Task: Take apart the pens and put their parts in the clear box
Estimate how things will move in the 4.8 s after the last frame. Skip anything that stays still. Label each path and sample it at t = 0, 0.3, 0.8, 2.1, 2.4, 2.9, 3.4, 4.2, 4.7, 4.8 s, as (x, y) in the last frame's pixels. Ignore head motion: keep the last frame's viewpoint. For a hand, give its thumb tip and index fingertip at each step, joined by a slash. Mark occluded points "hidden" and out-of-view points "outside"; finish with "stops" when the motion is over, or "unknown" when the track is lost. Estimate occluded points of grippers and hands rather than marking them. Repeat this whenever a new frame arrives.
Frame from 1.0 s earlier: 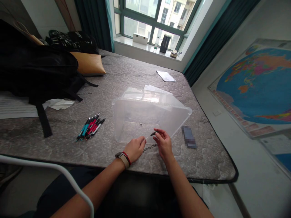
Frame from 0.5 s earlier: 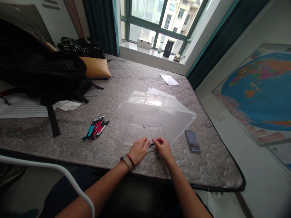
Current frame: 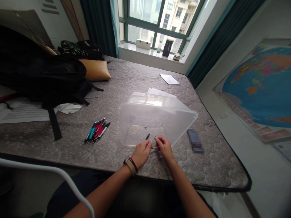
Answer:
black pen grip section: (148, 137) (145, 129) (145, 129) (145, 129) (145, 129) (131, 126) stops
thin white ink refill: hidden hidden hidden (164, 144) (159, 140) (156, 138) (157, 138) stops
small silver pen tip: (145, 127) (145, 127) (145, 127) (145, 127) (145, 127) (145, 127) (145, 127) (141, 129) (137, 130) (133, 129)
left hand: (152, 143)/(153, 149) (153, 145)/(154, 152) (152, 141)/(152, 146) (158, 148)/(161, 155) (157, 146)/(160, 152) (156, 143)/(158, 149) (156, 144)/(159, 149) (157, 145)/(159, 150) (157, 143)/(160, 148) (157, 143)/(160, 148)

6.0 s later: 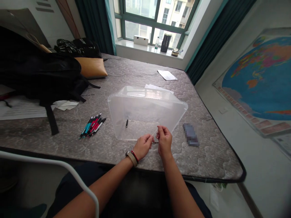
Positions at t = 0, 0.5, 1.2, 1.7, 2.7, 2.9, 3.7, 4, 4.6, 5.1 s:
white pen barrel with black end: hidden hidden hidden (141, 139) (144, 136) (144, 136) (138, 126) (140, 129) (140, 131) (132, 129)
left hand: (154, 136)/(155, 143) (155, 140)/(155, 146) (155, 155)/(156, 161) (138, 126)/(146, 133) (146, 141)/(152, 136) (147, 138)/(150, 135) (136, 120)/(133, 122) (141, 123)/(139, 124) (138, 122)/(141, 124) (131, 120)/(135, 121)
right hand: (159, 127)/(158, 128) (157, 124)/(157, 125) (145, 133)/(147, 131) (151, 128)/(148, 132) (147, 136)/(145, 142) (145, 139)/(144, 142) (138, 141)/(136, 138) (137, 143)/(134, 138) (136, 143)/(135, 140) (135, 144)/(135, 145)

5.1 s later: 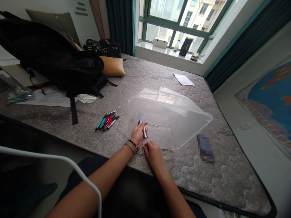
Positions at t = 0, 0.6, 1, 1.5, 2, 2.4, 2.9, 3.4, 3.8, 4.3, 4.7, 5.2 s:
white pen barrel with black end: (145, 132) (151, 136) (156, 139) (156, 142) (154, 134) (154, 135) (154, 135) (155, 135) (155, 136) (154, 134) (157, 137) (158, 139)
left hand: (145, 122)/(148, 124) (144, 121)/(148, 122) (160, 140)/(159, 132) (157, 143)/(158, 141) (160, 132)/(159, 129) (158, 130)/(159, 129) (157, 129)/(154, 129) (157, 128)/(155, 129) (157, 128)/(154, 129) (155, 127)/(153, 128) (156, 130)/(155, 134) (160, 137)/(159, 142)
right hand: (145, 147)/(144, 148) (161, 139)/(162, 136) (166, 137)/(161, 141) (160, 140)/(157, 145) (157, 140)/(153, 145) (157, 140)/(154, 146) (160, 140)/(156, 143) (161, 139)/(158, 142) (161, 140)/(157, 142) (159, 140)/(157, 145) (158, 141)/(158, 139) (158, 141)/(159, 138)

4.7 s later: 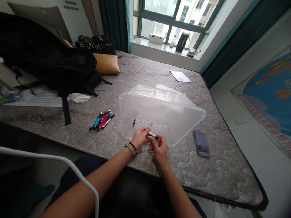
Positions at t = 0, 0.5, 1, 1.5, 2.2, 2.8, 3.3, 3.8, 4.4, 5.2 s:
white pen barrel with black end: (153, 135) (153, 136) (162, 133) (161, 134) (161, 134) (161, 134) (164, 130) stops
left hand: (151, 128)/(150, 131) (155, 135)/(154, 140) (150, 132)/(151, 133) (154, 134)/(154, 138) (150, 128)/(152, 132) (151, 129)/(153, 132) (153, 132)/(154, 134) (155, 136)/(156, 138) (125, 124)/(127, 134) (101, 119)/(100, 115)
right hand: (153, 138)/(154, 137) (154, 138)/(155, 136) (153, 140)/(152, 136) (151, 144)/(148, 142) (163, 144)/(162, 147) (168, 144)/(167, 151) (159, 139)/(160, 133) (155, 143)/(151, 141) (151, 146)/(150, 143) (151, 146)/(151, 145)

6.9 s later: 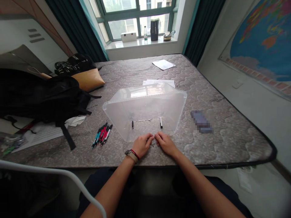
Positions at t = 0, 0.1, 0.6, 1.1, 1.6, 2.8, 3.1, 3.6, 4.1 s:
black pen grip section: hidden hidden hidden hidden (153, 136) (155, 136) (157, 135) (159, 135) (159, 134)

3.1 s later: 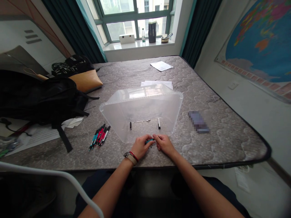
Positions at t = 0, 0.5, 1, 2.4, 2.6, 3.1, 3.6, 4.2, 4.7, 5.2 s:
teal pen: (150, 140) (148, 141) (148, 141) (148, 141) (147, 141) (142, 138) (143, 138) (141, 137) (144, 139) (146, 141)
black pen grip section: (154, 136) (157, 135) (157, 135) (156, 135) (156, 134) (159, 134) (153, 119) stops
left hand: (154, 141)/(154, 141) (154, 139)/(154, 141) (154, 140)/(154, 140) (153, 140)/(153, 140) (152, 139)/(152, 140) (147, 135)/(148, 137) (149, 135)/(149, 138) (145, 134)/(146, 137) (149, 136)/(149, 139) (151, 139)/(152, 142)
right hand: (154, 135)/(157, 144) (154, 135)/(155, 141) (153, 136)/(154, 141) (156, 134)/(157, 139) (157, 133)/(158, 136) (158, 133)/(160, 137) (157, 133)/(157, 135) (155, 135)/(158, 141) (155, 134)/(154, 137) (162, 130)/(159, 129)

